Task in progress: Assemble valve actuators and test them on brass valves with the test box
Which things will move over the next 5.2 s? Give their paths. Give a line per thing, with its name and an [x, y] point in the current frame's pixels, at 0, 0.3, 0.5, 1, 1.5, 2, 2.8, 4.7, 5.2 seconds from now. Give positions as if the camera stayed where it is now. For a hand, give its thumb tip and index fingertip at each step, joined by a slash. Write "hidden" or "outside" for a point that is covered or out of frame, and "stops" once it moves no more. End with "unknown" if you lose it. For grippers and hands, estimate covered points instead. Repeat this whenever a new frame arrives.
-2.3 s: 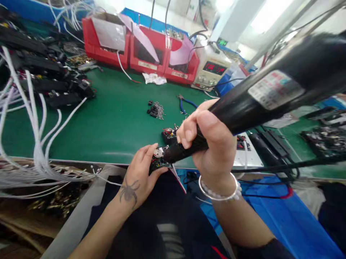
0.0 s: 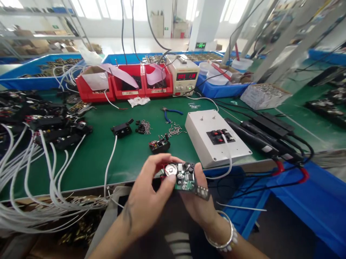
black electric screwdriver: [253, 140] [253, 140] [253, 140] [253, 140] [253, 140] [253, 140] [253, 140] [253, 140] [294, 117]
black valve actuator with white cable: [180, 176] [179, 176] [177, 176] [180, 178] [181, 180] [177, 180] [178, 176] [144, 172] [149, 170]
left hand: [163, 163]/[165, 152] [133, 129]/[134, 131] [139, 129]/[136, 128] [168, 174]/[174, 169] [171, 192]/[179, 185] [175, 190]/[180, 177] [153, 136]/[149, 134] [150, 175]/[142, 162] [152, 173]/[144, 160]
right hand: [197, 160]/[171, 164] [193, 159]/[170, 167] [190, 160]/[167, 166] [192, 160]/[166, 168] [194, 166]/[166, 168] [194, 170]/[157, 170] [198, 164]/[164, 177] [286, 158]/[281, 166] [290, 96]/[290, 97]

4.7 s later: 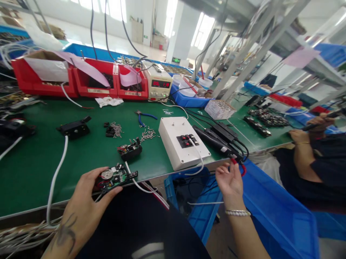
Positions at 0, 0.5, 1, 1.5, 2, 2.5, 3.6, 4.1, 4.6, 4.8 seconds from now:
black electric screwdriver: [215, 143] [235, 126] [198, 139] [163, 120] [160, 117] [156, 115] hidden hidden [207, 143] [207, 143]
black valve actuator with white cable: [111, 179] [115, 177] [116, 176] [115, 176] [115, 177] [116, 177] [30, 129] [53, 125] stops
black valve actuator with white cable: hidden hidden hidden hidden hidden hidden hidden outside [101, 157] [146, 161]
left hand: [117, 182]/[108, 169] [119, 180]/[110, 166] [121, 181]/[111, 166] [122, 183]/[111, 166] [122, 183]/[111, 167] [123, 182]/[111, 166] [36, 120]/[39, 122] outside [91, 158]/[79, 148] [133, 148]/[134, 148]
right hand: [233, 157]/[230, 163] [233, 110]/[233, 111] [207, 98]/[199, 118] [113, 127]/[126, 134] [103, 130]/[119, 139] [96, 131]/[117, 140] unknown

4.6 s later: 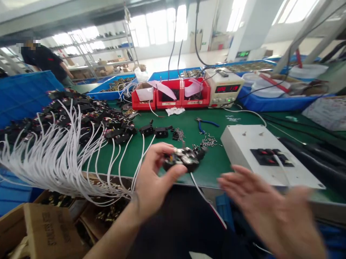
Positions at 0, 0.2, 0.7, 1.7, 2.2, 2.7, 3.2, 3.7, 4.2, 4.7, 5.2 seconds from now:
black valve actuator with white cable: [183, 158] [216, 171] [215, 186] [215, 191] [218, 192] [213, 194] [208, 197] [211, 196] [214, 189] [210, 188] [217, 194]
left hand: [179, 158]/[169, 149] [204, 156]/[202, 156] [179, 133]/[176, 128] [209, 214]/[222, 211] [199, 197]/[207, 191] [199, 199]/[210, 196] [198, 199]/[206, 199] [209, 204]/[207, 194] [208, 187]/[209, 176] [182, 141]/[182, 142] [205, 177]/[208, 181]

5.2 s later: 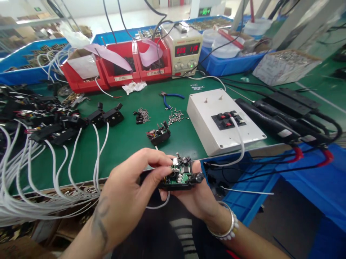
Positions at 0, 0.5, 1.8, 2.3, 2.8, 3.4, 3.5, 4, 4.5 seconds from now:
black electric screwdriver: [268, 122] [268, 122] [268, 122] [268, 114] [268, 106] [230, 93] [227, 93] [216, 90] [197, 100]
black valve actuator with white cable: [178, 173] [179, 183] [154, 162] [155, 160] [155, 162] stops
left hand: [164, 159]/[167, 162] [166, 181]/[174, 186] [157, 166]/[149, 152] [162, 166]/[149, 148] [158, 168]/[151, 152] stops
right hand: [197, 158]/[162, 161] [197, 170]/[163, 165] unknown

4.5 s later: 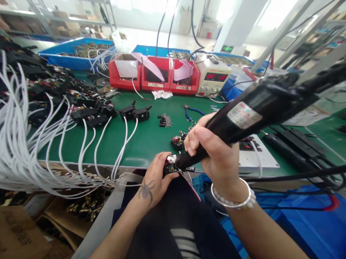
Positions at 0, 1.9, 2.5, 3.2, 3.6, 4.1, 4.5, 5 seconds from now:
black electric screwdriver: [238, 121] [291, 152] stops
black valve actuator with white cable: [173, 165] [126, 105] stops
black valve actuator with white cable: hidden [139, 142] [198, 174] [211, 175] [212, 177] [211, 178] stops
left hand: [175, 170]/[173, 154] [135, 143]/[125, 124] [185, 171]/[194, 160] [163, 124]/[161, 123] [190, 166]/[198, 163] [209, 186]/[208, 181] [214, 184]/[206, 183] [203, 178]/[207, 179]
right hand: [193, 128]/[198, 139] [208, 154]/[172, 160] [217, 159]/[189, 153] [231, 162]/[198, 159] [233, 163]/[201, 161] [233, 167]/[198, 161] [228, 167]/[194, 164] [231, 166]/[197, 167]

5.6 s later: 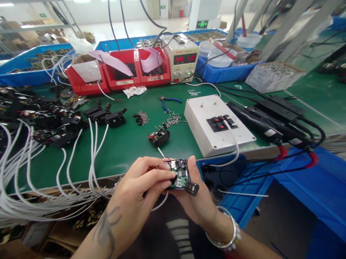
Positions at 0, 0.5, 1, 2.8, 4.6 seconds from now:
black valve actuator with white cable: [177, 174] [176, 170] [173, 167] [176, 175] [150, 162]
left hand: [167, 175]/[175, 177] [181, 177]/[175, 164] [146, 123]/[142, 123] [170, 194]/[182, 183] [154, 167]/[148, 151]
right hand: [191, 155]/[165, 163] [191, 150]/[164, 161] [189, 149]/[160, 165] [197, 156]/[161, 159] [204, 85]/[208, 109]

